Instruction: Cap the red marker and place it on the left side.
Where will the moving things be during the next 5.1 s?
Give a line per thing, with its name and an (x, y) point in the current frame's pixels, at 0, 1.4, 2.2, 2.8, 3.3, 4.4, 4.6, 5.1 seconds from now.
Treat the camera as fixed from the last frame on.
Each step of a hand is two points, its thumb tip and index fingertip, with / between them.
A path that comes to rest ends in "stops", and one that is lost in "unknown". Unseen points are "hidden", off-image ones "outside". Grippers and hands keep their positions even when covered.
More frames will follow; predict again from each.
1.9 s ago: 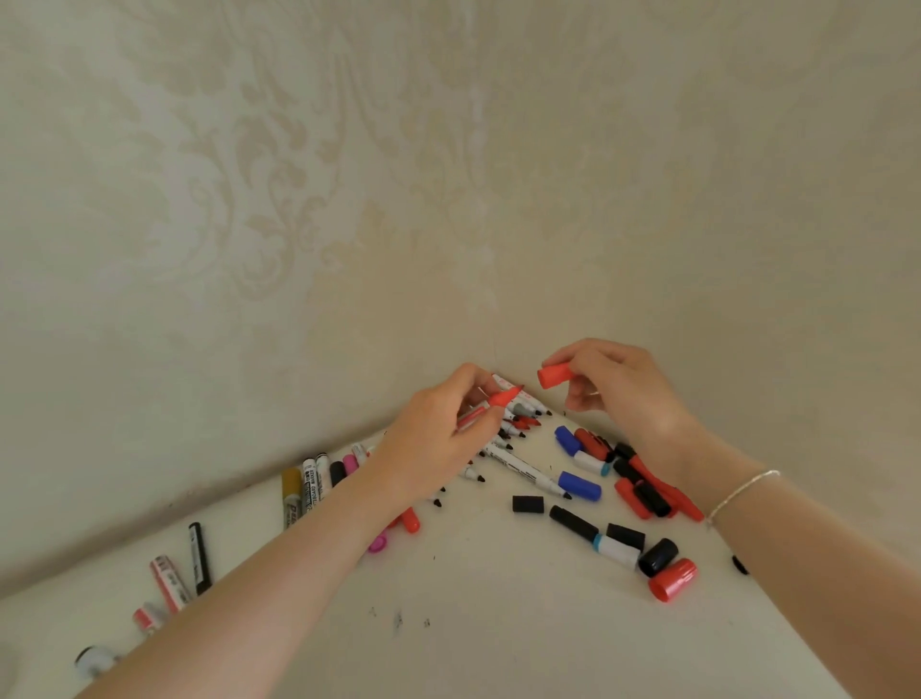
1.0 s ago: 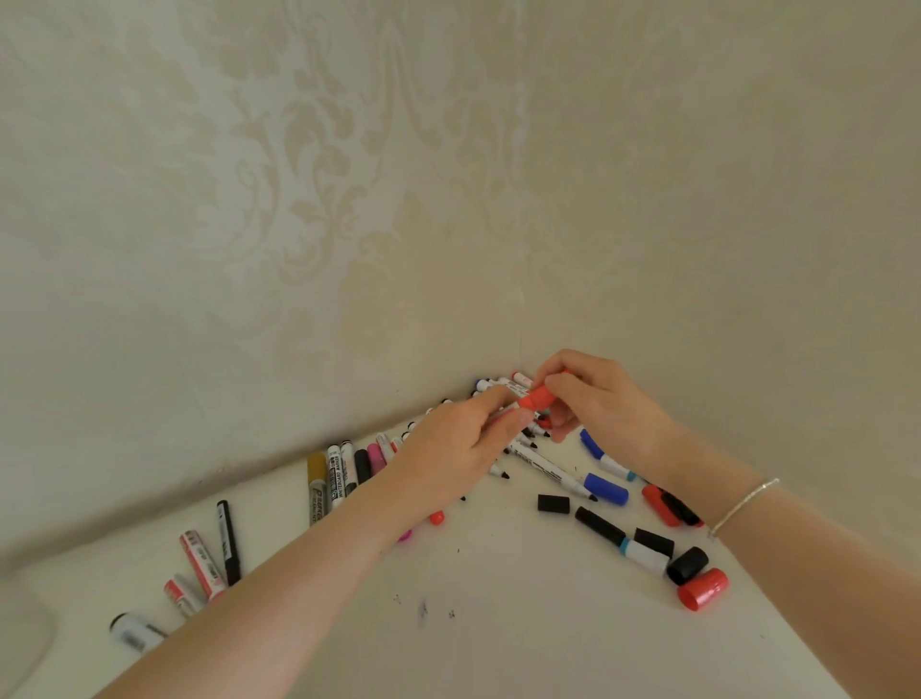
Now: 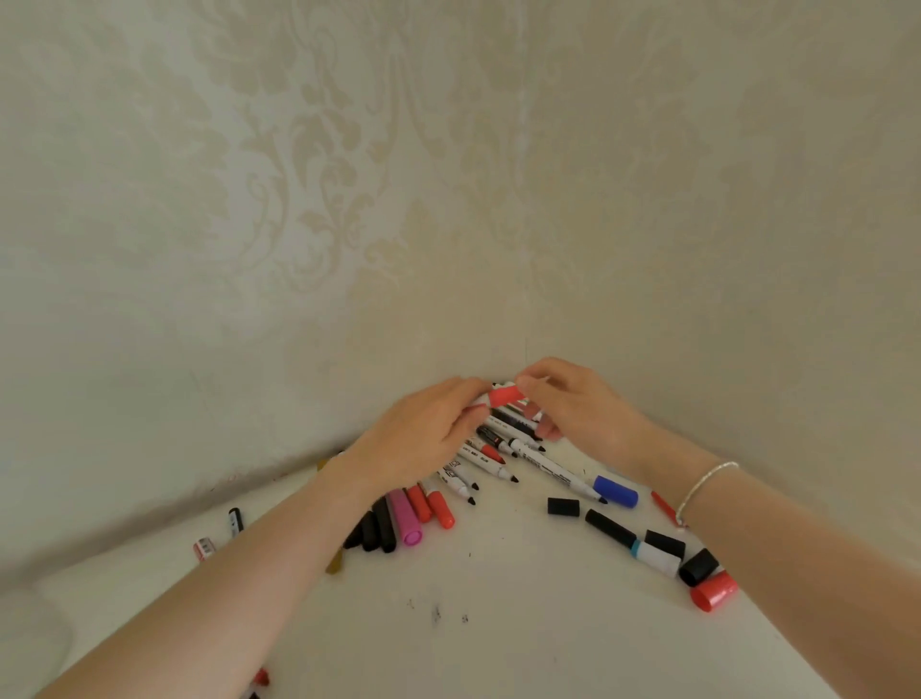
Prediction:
red marker cap: (505, 395) (419, 484) stops
white marker with red tip: (484, 448) (484, 448) (481, 437) (488, 368) (480, 380) (498, 387) (479, 402) (382, 446)
red marker cap: hidden hidden (608, 428) (560, 348) (537, 346) (527, 376) (511, 399) (397, 470)
left hand: (490, 406)/(497, 394) (424, 428)/(446, 427) (472, 425)/(482, 428) (492, 369)/(513, 391) (502, 368)/(513, 402) (530, 388)/(533, 395) (501, 412)/(516, 393) (374, 464)/(419, 459)
right hand: (520, 379)/(512, 387) (656, 449)/(648, 443) (596, 440)/(609, 420) (569, 346)/(580, 331) (541, 334)/(554, 326) (534, 338)/(549, 390) (511, 369)/(538, 411) (544, 410)/(558, 438)

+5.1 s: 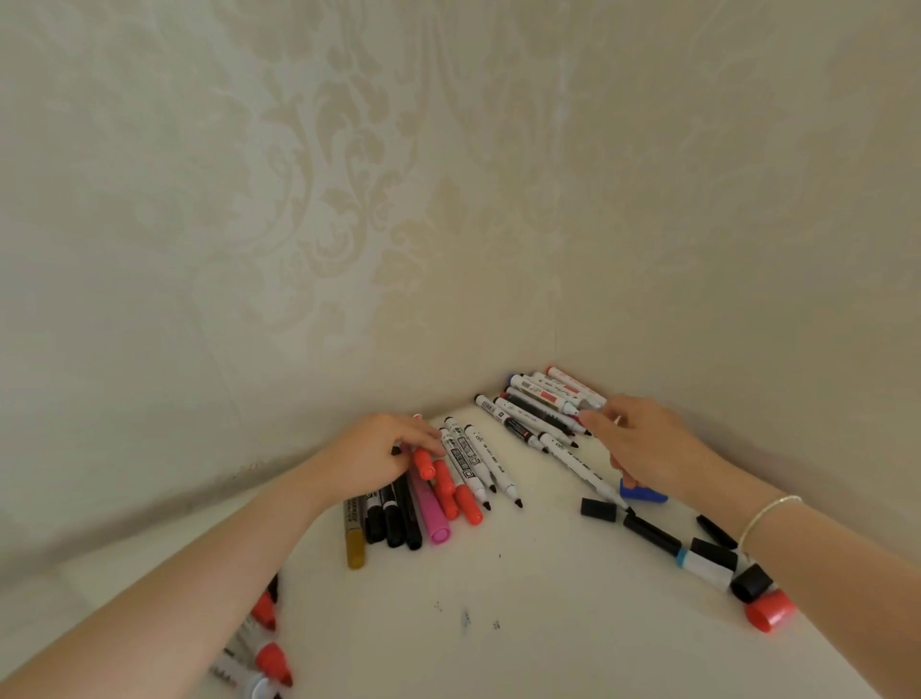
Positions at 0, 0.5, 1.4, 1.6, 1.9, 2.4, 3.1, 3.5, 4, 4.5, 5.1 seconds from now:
red marker cap: (423, 464) (434, 488) (435, 488) (435, 488) (435, 488) (435, 488) (435, 488) (435, 488) (435, 488) hidden hidden
white marker with black tip: (463, 468) (463, 468) (498, 476) (523, 442) (535, 392) (534, 391) (520, 380) (521, 393) (512, 396) (479, 467) hidden
short black cap: (599, 509) (599, 509) (595, 508) (587, 481) (619, 356) (595, 361) (583, 362) (557, 373) (552, 380) (497, 493) (503, 499)
long slim black cap: (652, 533) (652, 533) (652, 533) (652, 533) (652, 533) (652, 533) (652, 533) (652, 533) (652, 533) (652, 533) (636, 485)
white marker with black tip: (472, 460) (472, 460) (472, 460) (472, 460) (472, 460) (472, 460) (472, 460) (472, 460) (472, 460) (472, 460) (525, 452)
left hand: (398, 456)/(444, 453) (454, 443)/(475, 436) (478, 469)/(519, 484) (527, 443)/(536, 437) (532, 390)/(551, 402) (537, 386)/(550, 402) (522, 378)/(541, 383) (538, 383)/(553, 389) (539, 391)/(546, 405) (474, 454)/(503, 479) (500, 443)/(513, 438)
right hand: (582, 406)/(594, 436) (614, 416)/(614, 435) (586, 505)/(582, 494) (584, 478)/(586, 472) (617, 358)/(603, 335) (596, 365)/(584, 343) (585, 363)/(579, 349) (557, 374)/(550, 356) (541, 378)/(528, 370) (648, 519)/(653, 506) (625, 488)/(611, 476)

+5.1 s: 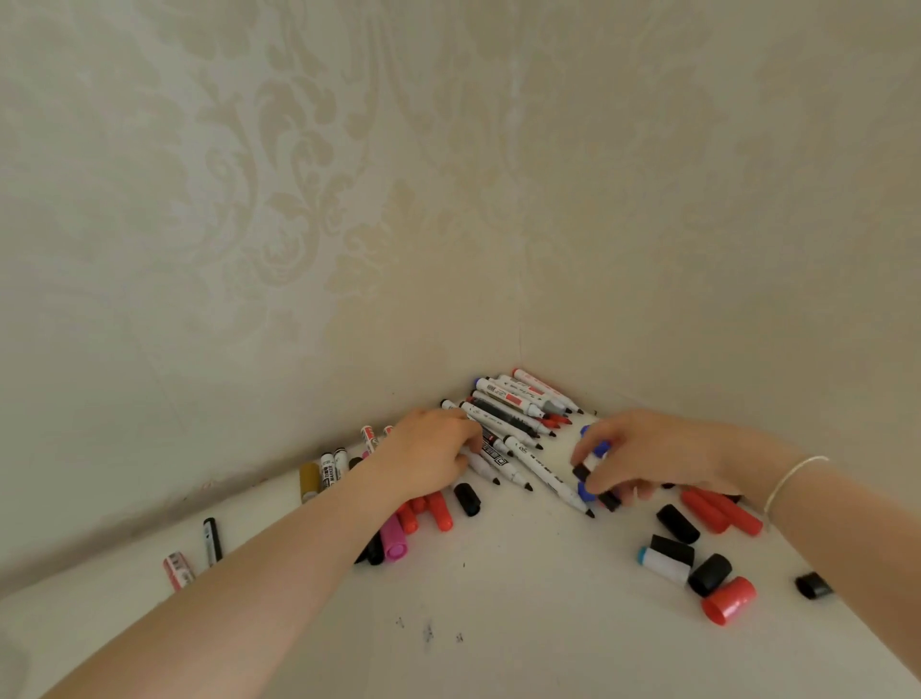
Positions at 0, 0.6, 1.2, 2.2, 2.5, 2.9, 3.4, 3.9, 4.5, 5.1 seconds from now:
long slim black cap: (596, 486) (609, 482) (619, 519) stops
white marker with black tip: (475, 461) (473, 464) (481, 469) (524, 377) (524, 383) (524, 372) (507, 407) (459, 460) hidden hidden
short black cap: (678, 523) (678, 523) (685, 527) (573, 330) (555, 346) (549, 335) (548, 395) (477, 483) (464, 484) (464, 484)
black-barrelled marker: (477, 428) (477, 428) (477, 428) (477, 428) (477, 428) (477, 428) (477, 428) (477, 428) (481, 430) (510, 405)
short black cap: (672, 549) (672, 549) (672, 549) (672, 549) (672, 549) (672, 549) (672, 549) (672, 549) (678, 549) (605, 394)
left hand: (465, 449)/(479, 442) (458, 460)/(484, 455) (469, 464)/(496, 462) (526, 371)/(548, 384) (535, 369)/(555, 381) (537, 354)/(558, 361) (538, 405)/(545, 393) (451, 461)/(480, 465) (484, 426)/(505, 425) (518, 403)/(517, 397)
right hand: (586, 489)/(573, 477) (599, 492)/(584, 479) (675, 519)/(670, 497) (579, 327)/(571, 311) (558, 345)/(550, 327) (551, 334)/(547, 318) (545, 393)/(551, 388) (675, 522)/(666, 524) (655, 530)/(650, 516) (603, 386)/(604, 378)

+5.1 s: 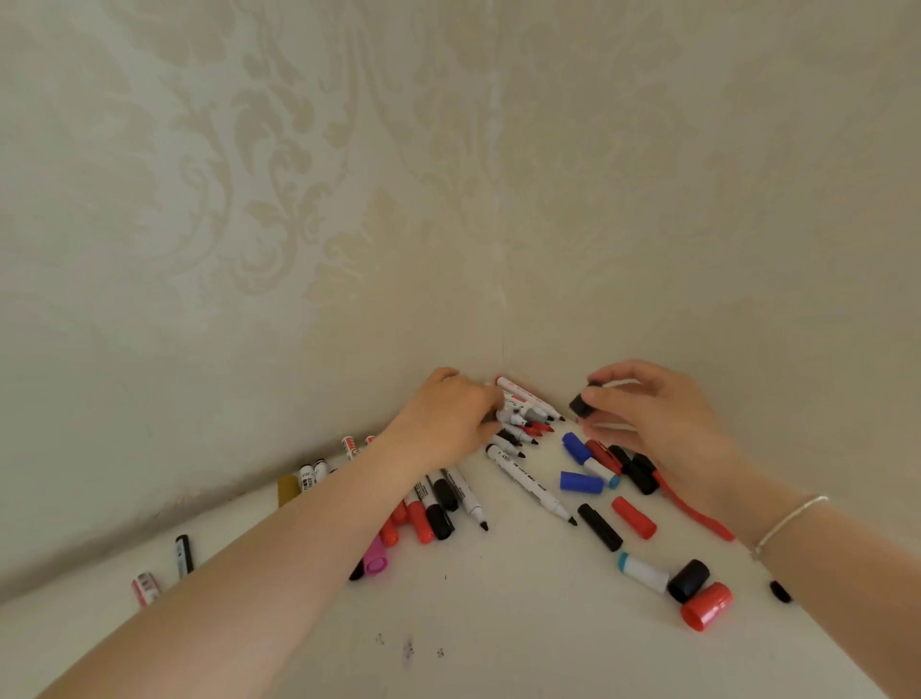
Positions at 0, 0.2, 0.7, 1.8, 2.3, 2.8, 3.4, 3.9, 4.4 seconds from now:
black-barrelled marker: (492, 414) (516, 376) (522, 375) (510, 384) (502, 383) (415, 457) hidden hidden hidden
short black cap: (584, 402) (591, 360) (579, 345) (563, 354) (542, 365) (441, 488) hidden hidden hidden
wide black cap: (688, 581) (688, 581) (688, 581) (688, 581) (688, 581) (688, 581) (688, 581) (687, 586) (652, 538)
left hand: (500, 412)/(499, 405) (533, 377)/(538, 374) (540, 368)/(546, 374) (528, 377)/(538, 381) (530, 381)/(531, 394) (396, 465)/(443, 472) (437, 449)/(466, 467) (516, 462)/(538, 460) (538, 489)/(555, 479)
right hand: (583, 395)/(583, 386) (599, 356)/(595, 341) (587, 346)/(585, 323) (565, 358)/(563, 336) (540, 372)/(537, 353) (611, 433)/(592, 429) (632, 464)/(613, 468) (702, 590)/(682, 562) (665, 547)/(654, 531)

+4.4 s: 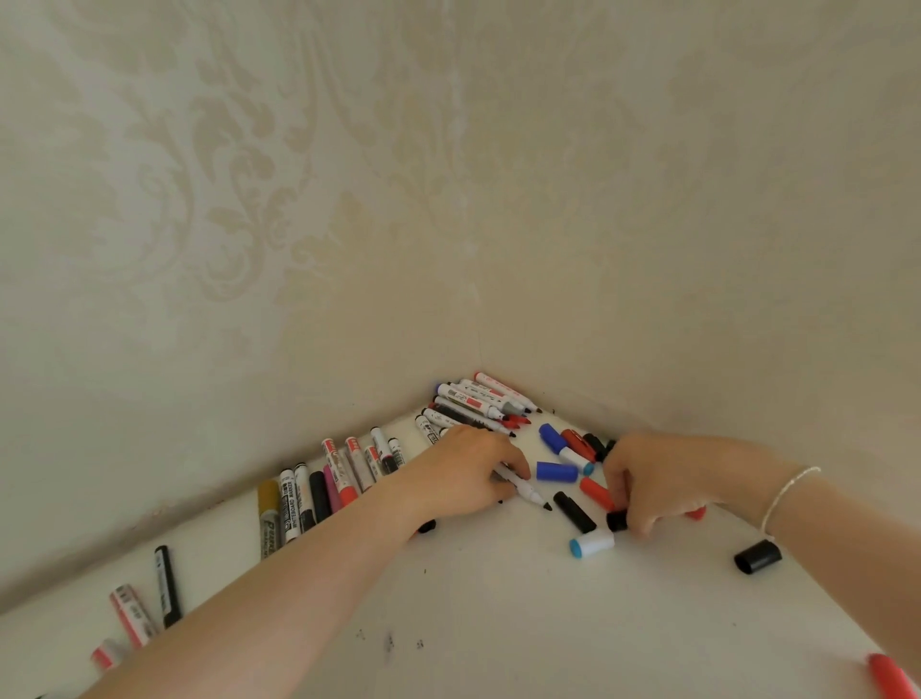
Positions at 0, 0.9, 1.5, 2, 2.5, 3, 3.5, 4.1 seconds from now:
long white marker with black tip: (515, 481) (513, 419) (505, 418) (502, 418) (494, 419) (488, 409) (488, 420) hidden
black marker cap: hidden (575, 416) (566, 405) (560, 405) (541, 405) (540, 394) (531, 413) hidden
left hand: (514, 480)/(531, 469) (515, 422)/(521, 410) (508, 422)/(514, 408) (508, 422)/(514, 411) (518, 413)/(522, 409) (518, 406)/(526, 399) (514, 419)/(520, 404) (481, 419)/(474, 443)
right hand: (635, 528)/(626, 514) (571, 429)/(554, 400) (559, 417)/(552, 404) (554, 414)/(546, 406) (536, 410)/(529, 405) (539, 355)/(551, 421) (515, 385)/(554, 423) (607, 484)/(621, 472)

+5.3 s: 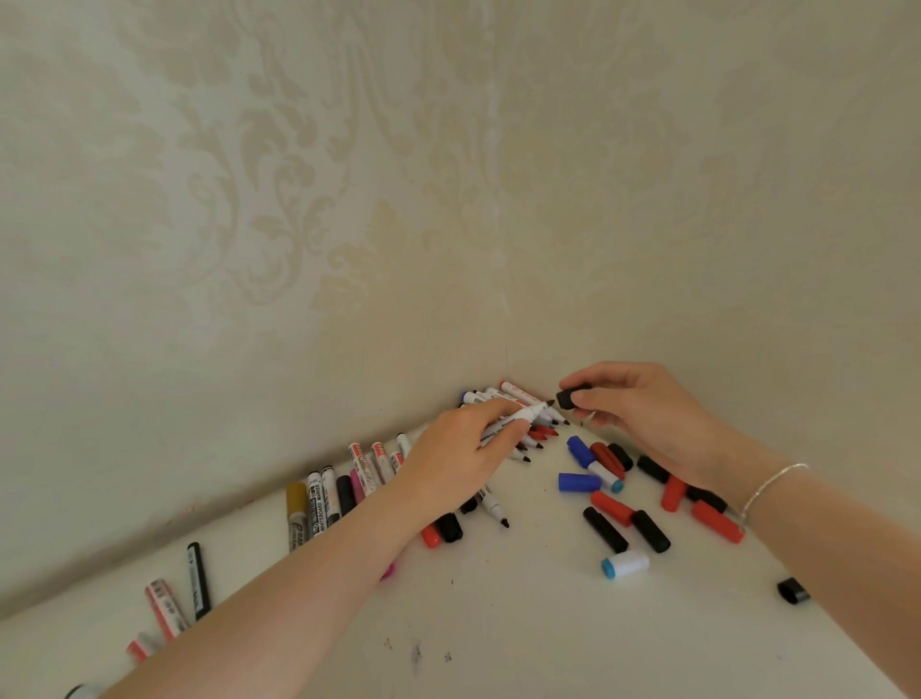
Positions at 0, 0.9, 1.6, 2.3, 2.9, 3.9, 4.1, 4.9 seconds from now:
white marker with dark tip: (515, 421) (518, 416) (446, 472) hidden hidden hidden hidden hidden
black marker cap: (573, 396) (553, 401) (464, 496) (462, 509) stops
white marker with black label: (492, 506) (492, 506) (492, 506) (502, 482) (513, 431) (523, 403) (526, 411) (538, 408)
black marker cap: (651, 530) (651, 530) (651, 530) (651, 530) (638, 479) (576, 382) (571, 391) (574, 395)
left hand: (524, 414)/(531, 412) (542, 411)/(549, 403) (431, 481)/(474, 487) (486, 468)/(507, 456) (516, 434)/(522, 418) (542, 399)/(546, 388) (547, 408)/(550, 400) (554, 408)/(560, 408)
right hand: (576, 401)/(558, 390) (550, 399)/(541, 398) (623, 438)/(603, 440) (620, 467)/(607, 474) (619, 468)/(622, 461) (569, 389)/(561, 374) (564, 395)/(555, 385) (565, 360)/(590, 417)

